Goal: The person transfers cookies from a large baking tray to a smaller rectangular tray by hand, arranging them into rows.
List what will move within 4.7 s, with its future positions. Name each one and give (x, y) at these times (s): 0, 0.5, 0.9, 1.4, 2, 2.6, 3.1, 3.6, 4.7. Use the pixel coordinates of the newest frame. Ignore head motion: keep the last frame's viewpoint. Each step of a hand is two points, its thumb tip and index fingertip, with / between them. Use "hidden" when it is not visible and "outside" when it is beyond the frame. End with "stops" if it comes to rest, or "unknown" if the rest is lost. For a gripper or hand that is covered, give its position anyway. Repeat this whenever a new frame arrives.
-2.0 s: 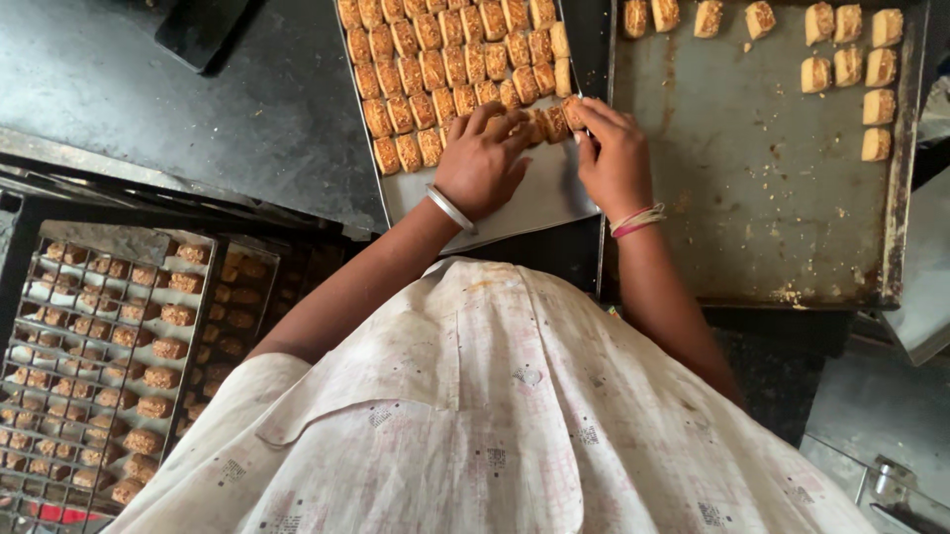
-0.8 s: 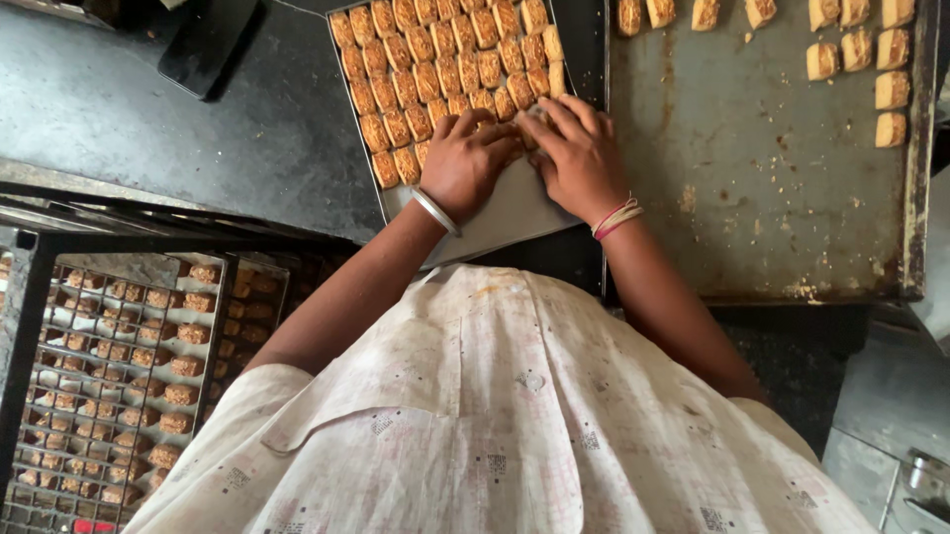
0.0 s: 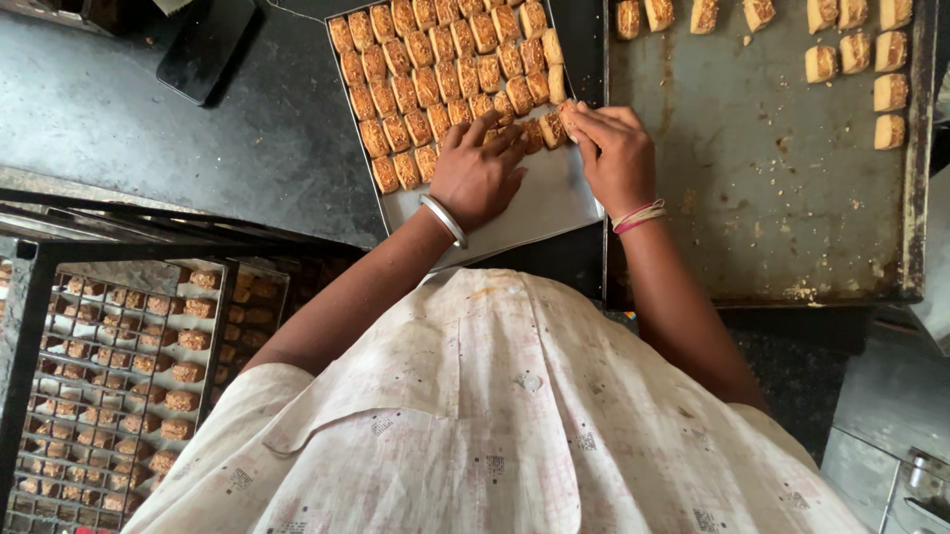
handful of three golden cookies: (889, 92) (889, 92) (905, 100) (935, 63) (945, 41) (898, 111) (834, 102) (810, 130) (427, 201)
left hand: (522, 174)/(524, 142) (530, 181)/(530, 134) (618, 195)/(623, 162) (689, 208)/(693, 180) (684, 201)/(687, 175) (482, 203)/(477, 181) (440, 209)/(408, 146) (419, 199)/(328, 128) (398, 226)/(395, 199)
right hand: (576, 130)/(570, 107) (633, 162)/(638, 134) (868, 140)/(901, 113) (925, 77)/outside (940, 48)/outside (888, 124)/(939, 90) (831, 109)/(857, 77) (779, 137)/(815, 109) (417, 213)/(436, 188)

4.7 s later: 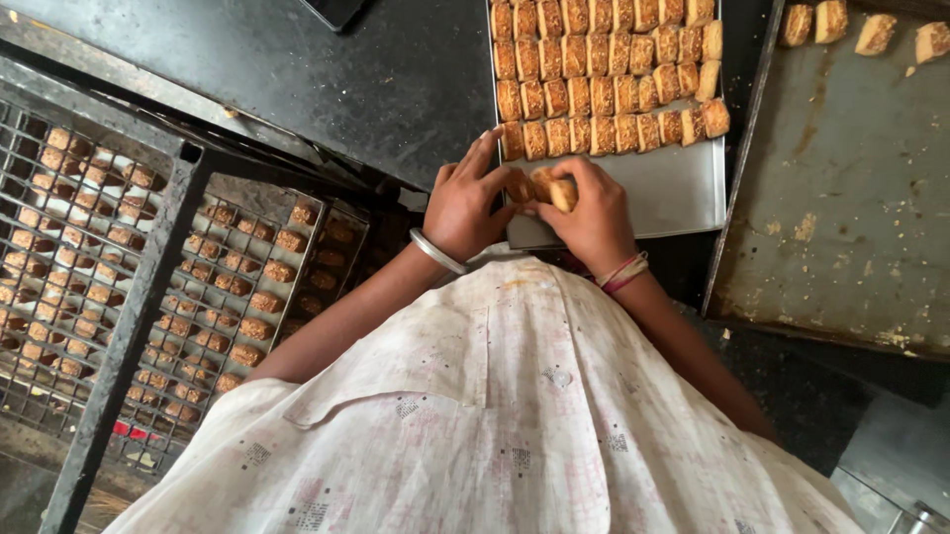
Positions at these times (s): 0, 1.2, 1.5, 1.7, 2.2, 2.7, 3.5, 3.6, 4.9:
handful of three golden cookies: (540, 188) (529, 167) (531, 167) (532, 167) (534, 171) (522, 157) stops
group of three golden cookies: (833, 24) (833, 24) (833, 24) (833, 24) (833, 24) (833, 24) (827, 2) (836, 23) (723, 182)
left hand: (514, 212)/(518, 184) (519, 191)/(528, 160) (516, 190)/(531, 162) (516, 190)/(532, 162) (518, 196)/(532, 175) (519, 205)/(534, 179) (560, 168)/(555, 141) (568, 168)/(563, 135) (669, 190)/(676, 165)
right hand: (536, 202)/(565, 178) (561, 181)/(565, 153) (578, 190)/(577, 155) (580, 183)/(581, 157) (564, 181)/(582, 164) (573, 189)/(587, 179) (793, 30)/outside (784, 52)/(811, 2) (738, 204)/(730, 147)

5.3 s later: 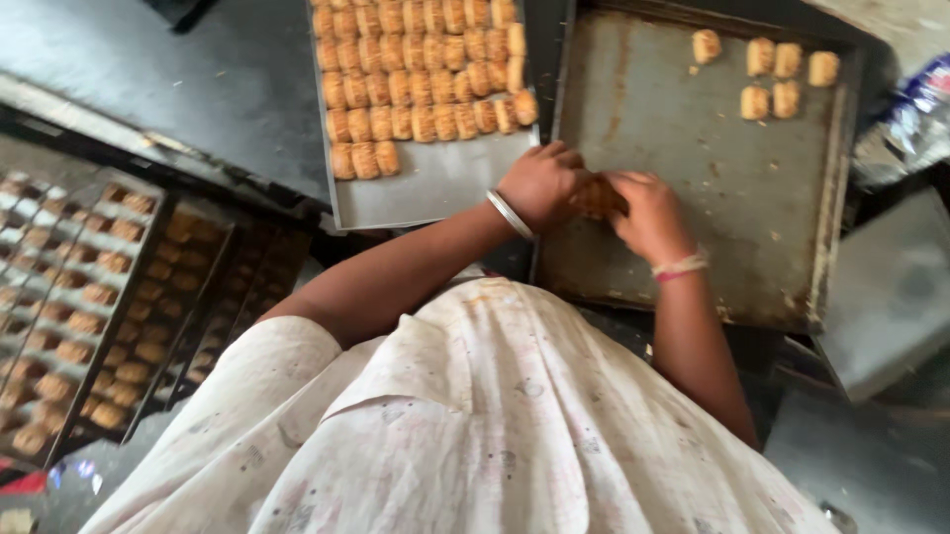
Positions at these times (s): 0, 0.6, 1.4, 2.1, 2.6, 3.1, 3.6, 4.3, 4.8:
group of three golden cookies: (597, 196) (399, 190) (382, 182) (343, 165) stops
pair of golden cookies: (770, 101) (770, 101) (770, 101) (770, 101) (678, 121) (716, 121) (399, 171) (351, 176) (399, 148)
left hand: (578, 202)/(587, 180) (388, 209)/(391, 167) (370, 197)/(375, 169) (373, 211)/(375, 167) (375, 204)/(371, 165) (359, 203)/(355, 167) (349, 210)/(347, 175) (369, 215)/(375, 192) (373, 201)/(372, 192)
right hand: (610, 210)/(601, 172) (421, 211)/(413, 170) (415, 202)/(420, 168) (536, 156)/(538, 140) (666, 131)/(680, 111) (698, 131)/(715, 115) (413, 184)/(422, 157) (400, 196)/(392, 168) (428, 195)/(423, 164)

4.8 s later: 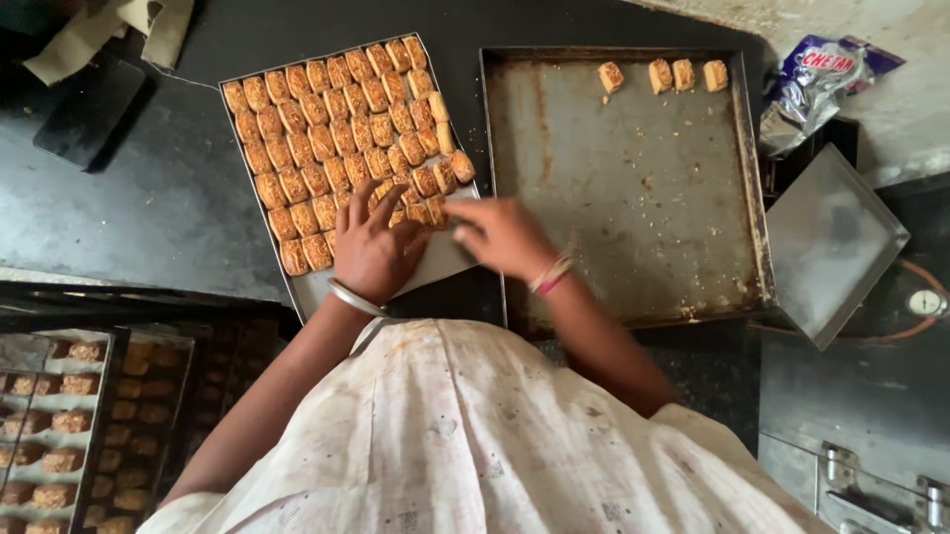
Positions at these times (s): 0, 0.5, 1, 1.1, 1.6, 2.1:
golden nut-topped cookie: (661, 74) (678, 55) (572, 152) (546, 186) (539, 202) (480, 180)
golden nut-topped cookie: (683, 74) (628, 108) (590, 132) (546, 156) (523, 157) (523, 157)
left hand: (425, 238)/(421, 229) (434, 243)/(428, 228) (431, 244)/(425, 231) (428, 246)/(423, 232) (421, 253)/(417, 237) (408, 258)/(404, 242)
right hand: (474, 220)/(463, 192) (663, 71)/(680, 46) (603, 145)/(602, 129) (571, 169)/(571, 152) (539, 218)/(532, 191) (485, 178)/(491, 163)

